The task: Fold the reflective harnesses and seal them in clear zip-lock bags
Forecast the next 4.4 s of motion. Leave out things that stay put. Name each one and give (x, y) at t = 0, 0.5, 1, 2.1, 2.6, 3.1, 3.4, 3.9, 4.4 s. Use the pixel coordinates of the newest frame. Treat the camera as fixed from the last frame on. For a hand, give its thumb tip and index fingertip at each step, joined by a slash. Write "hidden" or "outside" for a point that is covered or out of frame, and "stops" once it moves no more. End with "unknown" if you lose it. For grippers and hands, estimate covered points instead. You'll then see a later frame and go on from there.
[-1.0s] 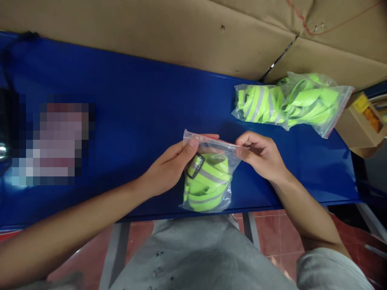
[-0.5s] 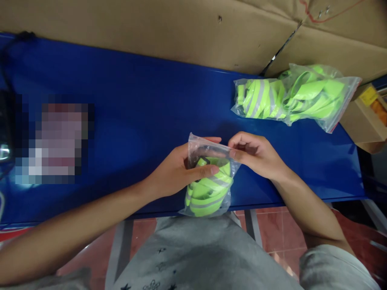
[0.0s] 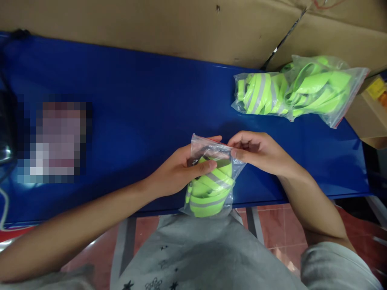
clear zip-lock bag with folded neon reflective harness: (211, 181) (212, 187) (213, 191) (210, 197) (211, 198) (212, 186) (217, 169) (159, 82) (128, 75)
left hand: (221, 164)/(223, 144) (225, 173)/(230, 154) (227, 178)/(232, 155) (214, 154)/(213, 161) (218, 163)/(213, 163) (212, 150)/(211, 156) (216, 164)/(220, 132) (168, 105)/(143, 72) (154, 105)/(163, 69)
right hand: (229, 155)/(230, 154) (228, 159)/(233, 159) (225, 163)/(229, 162) (219, 165)/(222, 165) (217, 168)/(218, 167) (220, 158)/(229, 161) (236, 136)/(240, 148) (243, 125)/(238, 128) (372, 84)/(364, 88)

